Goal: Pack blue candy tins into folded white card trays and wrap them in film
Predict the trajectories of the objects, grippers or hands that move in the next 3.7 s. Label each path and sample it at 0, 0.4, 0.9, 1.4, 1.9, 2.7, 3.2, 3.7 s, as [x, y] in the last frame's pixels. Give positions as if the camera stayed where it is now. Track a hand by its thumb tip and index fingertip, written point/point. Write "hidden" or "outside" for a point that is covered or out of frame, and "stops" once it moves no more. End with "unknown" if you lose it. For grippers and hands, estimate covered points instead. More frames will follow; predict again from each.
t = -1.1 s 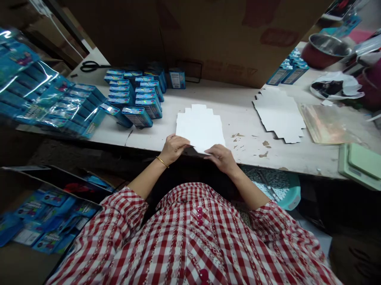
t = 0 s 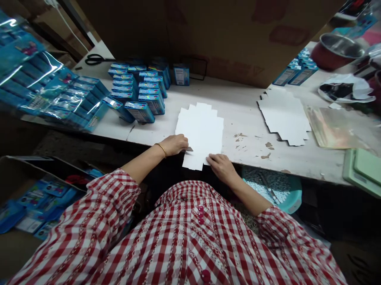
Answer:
white and blue folding card tray: [200, 135] [199, 133] [195, 128] [196, 126] [196, 124] [195, 125] [189, 124] [188, 150]
left hand: [186, 148]/[184, 151] [188, 149]/[186, 152] [197, 148]/[193, 152] [200, 149]/[194, 151] [192, 147]/[194, 148] [195, 154]/[196, 154] [178, 118]/[176, 113] [183, 128]/[177, 121]
right hand: [212, 163]/[206, 158] [207, 151]/[204, 153] [201, 147]/[201, 152] [204, 152]/[200, 152] [205, 148]/[204, 138] [204, 147]/[201, 139] [192, 135]/[190, 134] [195, 157]/[191, 155]

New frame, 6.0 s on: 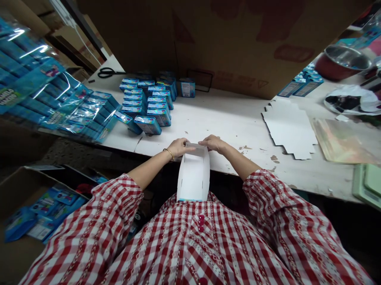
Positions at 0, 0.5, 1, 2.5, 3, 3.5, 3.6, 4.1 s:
white and blue folding card tray: [193, 173] [193, 174] [202, 143] [207, 157] [217, 149] [217, 147] [217, 148] [218, 154]
left hand: [193, 147]/[190, 145] [184, 150]/[188, 145] [196, 172]/[198, 157] [195, 161]/[205, 156] [209, 149]/[206, 149] [205, 156]/[206, 148] [206, 154]/[205, 151] [207, 162]/[208, 153]
right hand: [197, 142]/[200, 147] [193, 148]/[192, 146] [222, 145]/[224, 142] unknown

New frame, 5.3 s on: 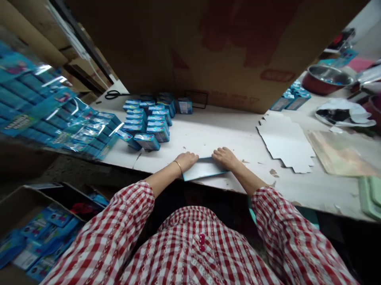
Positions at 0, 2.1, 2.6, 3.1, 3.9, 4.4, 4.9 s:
white and blue folding card tray: [205, 168] [185, 160] stops
bunch of four blue candy tins: [154, 133] [162, 136] [199, 145] [200, 145] [194, 149] stops
pair of blue candy tins: [130, 135] [130, 135] [130, 135] [130, 135] [131, 135] [133, 139] [142, 155]
right hand: [214, 156]/[213, 157] [175, 129]/[175, 123] [215, 145]/[215, 137] [209, 140]/[215, 128] [155, 165]/[147, 154] [130, 141]/[142, 128] [141, 168]/[138, 147]

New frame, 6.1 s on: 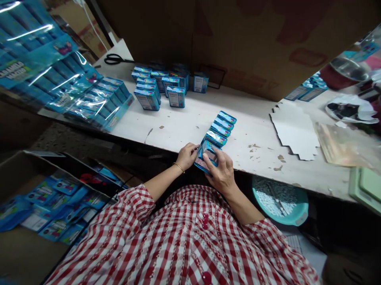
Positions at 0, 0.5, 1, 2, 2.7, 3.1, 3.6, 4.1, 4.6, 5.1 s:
white and blue folding card tray: [209, 149] [209, 142] [208, 143] [214, 139] [223, 148] stops
bunch of four blue candy tins: [220, 129] [220, 129] [220, 129] [223, 125] [228, 130] stops
pair of blue candy tins: [208, 158] [211, 147] [210, 149] [211, 146] [225, 156] stops
clear plastic film bag: hidden hidden hidden hidden [336, 144] [348, 137] [236, 120] [224, 124] [232, 124] [233, 127]
left hand: [197, 150]/[202, 147] [197, 151]/[202, 147] [197, 150]/[202, 148] [212, 127]/[212, 123] [213, 119]/[207, 116] [235, 104]/[231, 105] [239, 115]/[235, 125] [221, 130]/[219, 125] [221, 129]/[222, 129] [218, 131]/[219, 126]
right hand: [206, 169]/[203, 154] [209, 161]/[209, 142] [211, 164]/[209, 149] [242, 134]/[244, 123] [329, 156]/[330, 157] [342, 138]/[335, 140] [242, 138]/[238, 132] [222, 134]/[227, 139] [229, 134]/[228, 134] [234, 135]/[233, 139]

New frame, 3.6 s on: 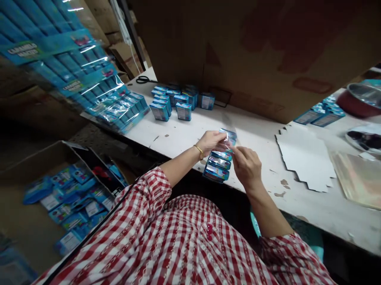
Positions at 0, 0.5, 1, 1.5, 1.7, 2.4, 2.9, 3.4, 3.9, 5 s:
clear plastic film bag: [227, 136] [216, 138] [224, 139] [224, 142] [220, 138] [275, 67] [232, 124] [228, 133] [234, 124] [228, 131]
left hand: [230, 132]/[227, 140] [212, 144]/[212, 139] [212, 142]/[214, 143] [210, 144]/[213, 140] [210, 136]/[212, 136] [225, 101]/[224, 98] [219, 132]/[220, 130] [214, 138]/[215, 137] [217, 134]/[217, 137] [209, 145]/[207, 148]
right hand: [232, 153]/[229, 147] [214, 147]/[219, 153] [220, 148]/[220, 148] [223, 149]/[224, 153] [230, 152]/[230, 154] [262, 110]/[267, 110] [233, 140]/[232, 139] [233, 147]/[233, 147] [238, 141]/[235, 142] [232, 154]/[230, 158]

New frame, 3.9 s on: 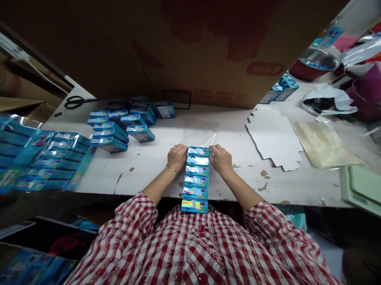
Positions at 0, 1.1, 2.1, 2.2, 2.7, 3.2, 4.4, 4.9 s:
white and blue folding card tray: [196, 182] [196, 182] [196, 182] [196, 182] [177, 180] [178, 180] outside [14, 175]
bunch of four blue candy tins: [197, 166] [197, 166] [197, 166] [197, 166] [182, 166] [182, 165] outside outside
pair of blue candy tins: [195, 199] [195, 199] [195, 199] [195, 199] [156, 188] [151, 189] outside outside
clear plastic film bag: [201, 133] [198, 141] [196, 178] [196, 181] [170, 179] [154, 197] outside outside
left hand: [187, 149]/[189, 151] [184, 163]/[183, 166] [176, 210]/[172, 216] [175, 215]/[172, 219] [127, 183]/[135, 185] [147, 191]/[148, 192] outside [85, 156]/[89, 157]
right hand: [211, 151]/[209, 151] [210, 165]/[209, 169] [211, 213]/[214, 220] [212, 219]/[216, 224] [186, 197]/[183, 196] [201, 151]/[205, 152] unknown

